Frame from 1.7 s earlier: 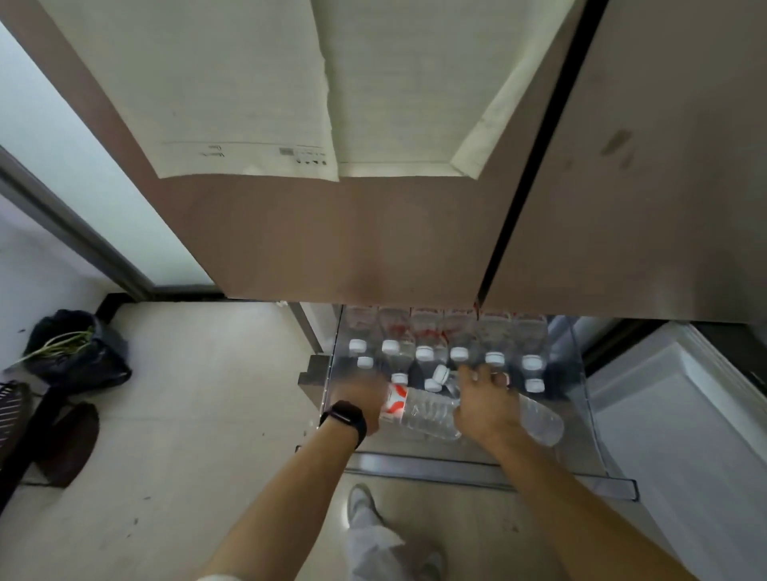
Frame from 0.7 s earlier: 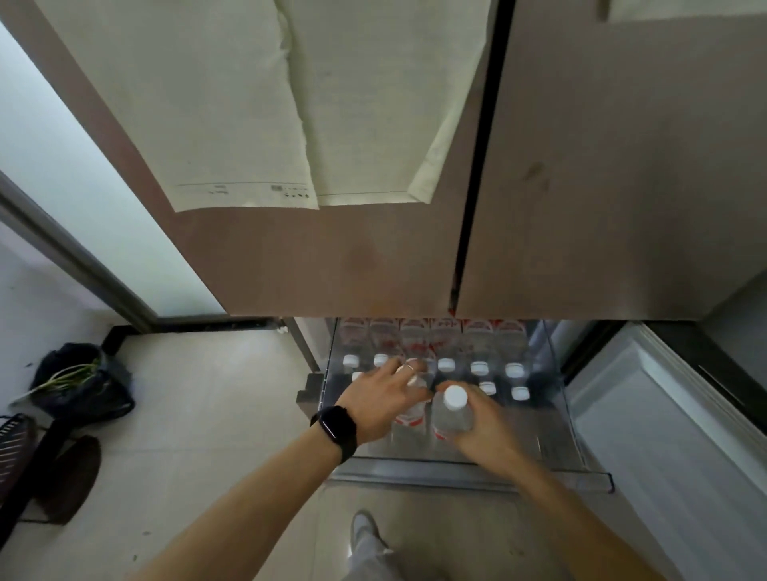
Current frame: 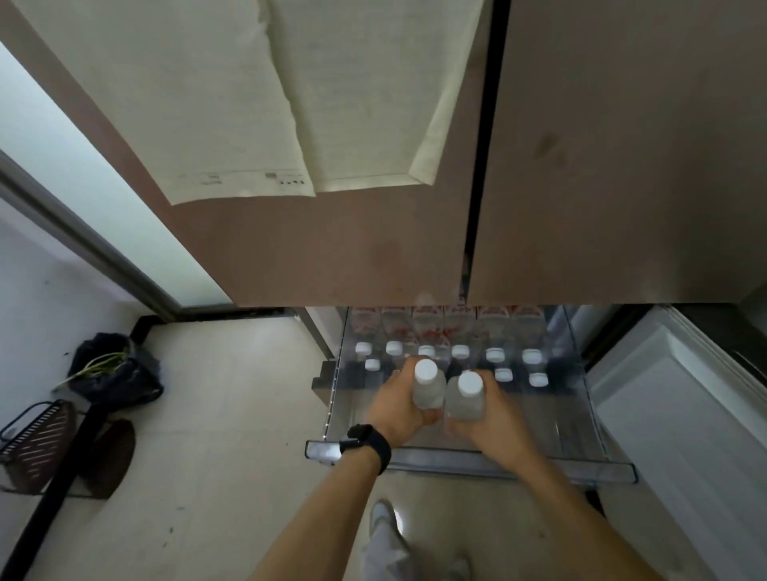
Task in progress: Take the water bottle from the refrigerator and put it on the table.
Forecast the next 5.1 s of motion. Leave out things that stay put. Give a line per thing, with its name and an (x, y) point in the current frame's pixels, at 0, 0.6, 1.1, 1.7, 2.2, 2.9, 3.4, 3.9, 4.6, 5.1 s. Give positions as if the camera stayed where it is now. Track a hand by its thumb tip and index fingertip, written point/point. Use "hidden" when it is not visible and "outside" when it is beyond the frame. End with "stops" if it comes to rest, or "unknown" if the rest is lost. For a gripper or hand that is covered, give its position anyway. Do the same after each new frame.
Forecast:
clear water bottle with red label: (428, 388) (296, 396) outside hidden hidden hidden hidden hidden hidden hidden
clear water bottle with red label: (465, 400) (407, 395) outside hidden hidden hidden hidden hidden hidden hidden
left hand: (443, 412)/(429, 370) (324, 410)/(283, 368) outside unknown
right hand: (442, 418)/(455, 393) (393, 410)/(420, 362) outside unknown

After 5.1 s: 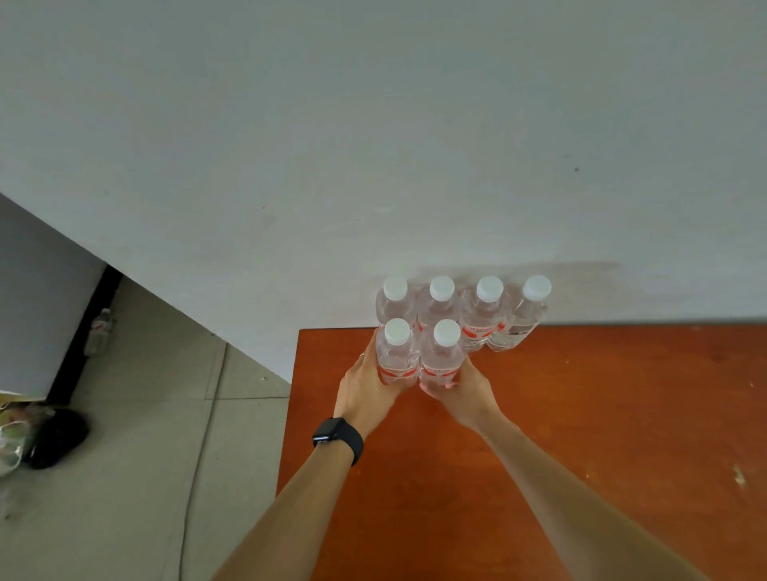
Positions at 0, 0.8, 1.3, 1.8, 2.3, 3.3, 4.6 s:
left hand: (421, 369)/(389, 327) (435, 425)/(412, 394) outside unknown
right hand: (420, 380)/(442, 343) (526, 449)/(538, 397) outside unknown

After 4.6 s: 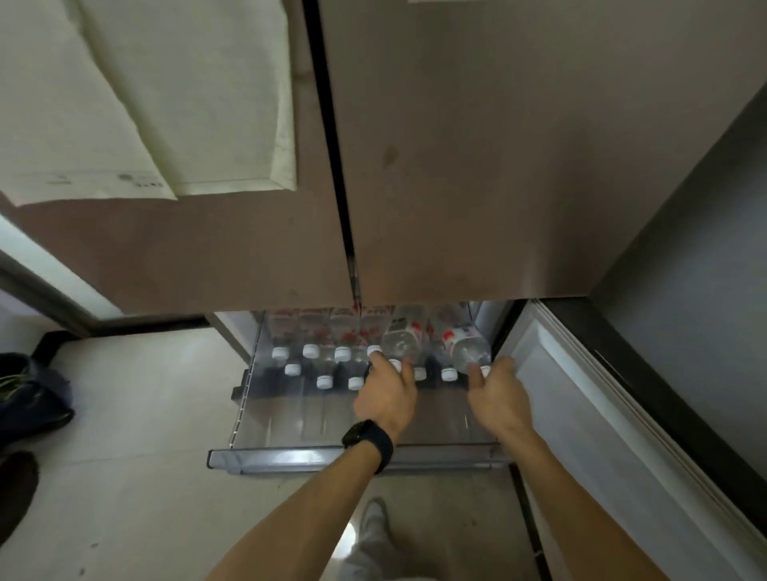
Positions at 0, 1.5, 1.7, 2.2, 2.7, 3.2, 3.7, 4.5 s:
clear water bottle with red label: (405, 340) (373, 380) (373, 379) (254, 455) hidden hidden hidden hidden
clear water bottle with red label: (465, 345) (411, 379) (412, 377) (373, 417) outside hidden hidden hidden
left hand: (405, 359)/(385, 363) (393, 399)/(378, 366) (390, 401)/(377, 367) (291, 463)/(248, 418) unknown
right hand: (473, 363)/(487, 370) (385, 398)/(406, 357) (391, 399)/(403, 363) (354, 467)/(371, 395) outside unknown

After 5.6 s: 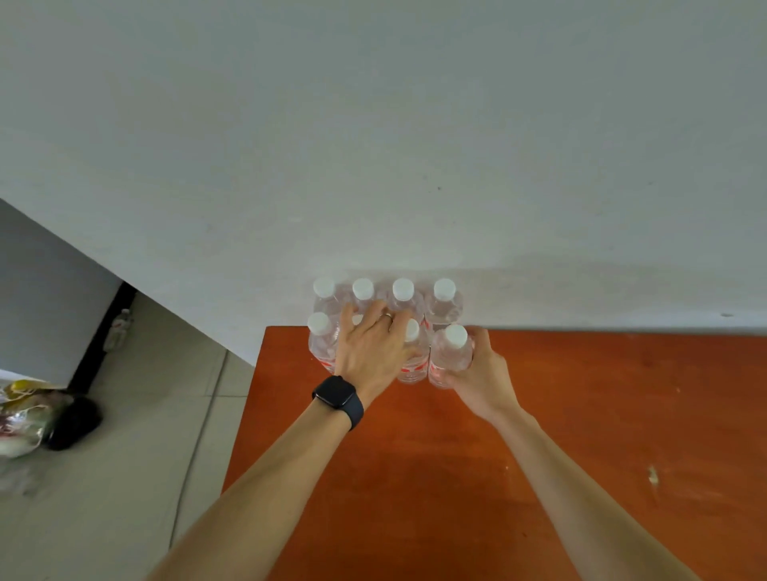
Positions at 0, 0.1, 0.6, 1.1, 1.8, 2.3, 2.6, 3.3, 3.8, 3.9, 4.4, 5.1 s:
left hand: (416, 352)/(402, 315) (410, 349)/(400, 315) (414, 340)/(406, 310) (412, 332)/(418, 310) outside unknown
right hand: (436, 373)/(457, 332) (436, 366)/(457, 326) (422, 364)/(451, 331) (447, 392)/(474, 337) outside unknown

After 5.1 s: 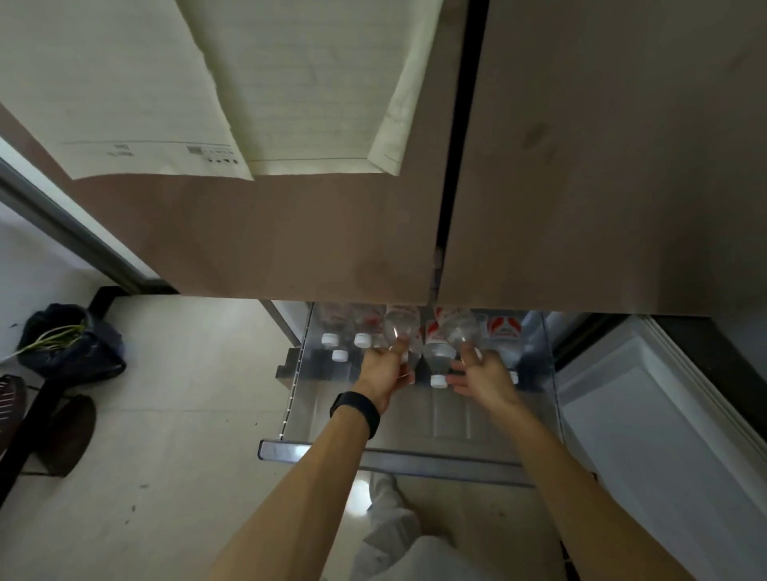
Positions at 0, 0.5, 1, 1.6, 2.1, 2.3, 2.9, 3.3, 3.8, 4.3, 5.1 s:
clear water bottle with red label: (401, 328) (421, 356) (429, 395) (418, 382) (420, 382) (404, 381) outside hidden hidden hidden hidden
clear water bottle with red label: (459, 329) (503, 369) (474, 413) (462, 406) (461, 402) (468, 400) outside hidden hidden hidden hidden
left hand: (408, 335)/(414, 349) (406, 350)/(386, 343) (437, 372)/(422, 353) (432, 406)/(419, 354) (439, 408)/(425, 365) (426, 405)/(409, 362) outside unknown
right hand: (459, 339)/(456, 354) (539, 371)/(553, 370) (485, 388)/(496, 374) (448, 425)/(474, 367) (441, 425)/(456, 379) (444, 419)/(465, 373) outside unknown

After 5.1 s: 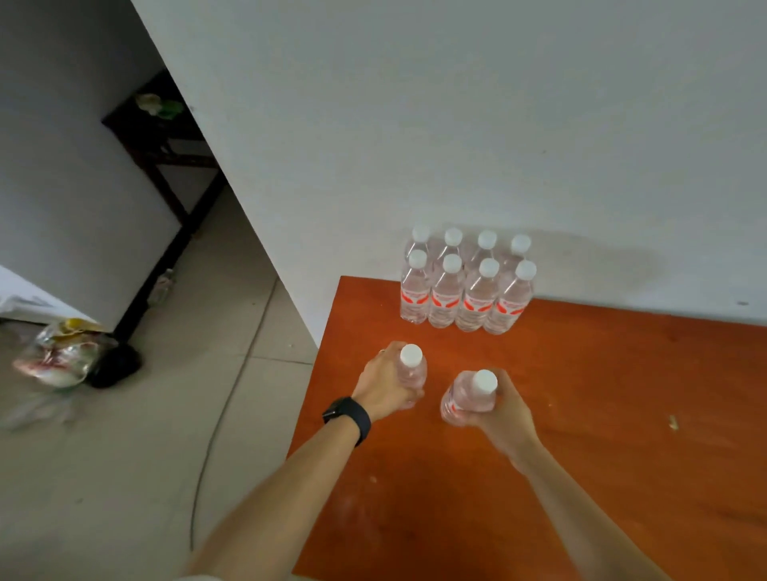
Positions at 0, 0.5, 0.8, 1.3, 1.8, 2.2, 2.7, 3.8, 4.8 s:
clear water bottle with red label: (410, 373) (416, 309) (412, 313) (412, 314) (412, 312) (410, 314) (410, 314) hidden hidden
clear water bottle with red label: (469, 397) (448, 314) (446, 325) (447, 321) (447, 320) (444, 317) (444, 317) hidden hidden
left hand: (427, 389)/(413, 350) (430, 329)/(421, 299) (425, 343)/(398, 300) (427, 335)/(413, 312) (424, 338)/(412, 310) (407, 361)/(400, 340) (603, 466)/(602, 433) unknown
right hand: (452, 414)/(476, 376) (431, 336)/(451, 298) (431, 355)/(463, 325) (431, 343)/(448, 320) (432, 344)/(452, 317) (470, 364)/(478, 348) (678, 536)/(678, 509) unknown

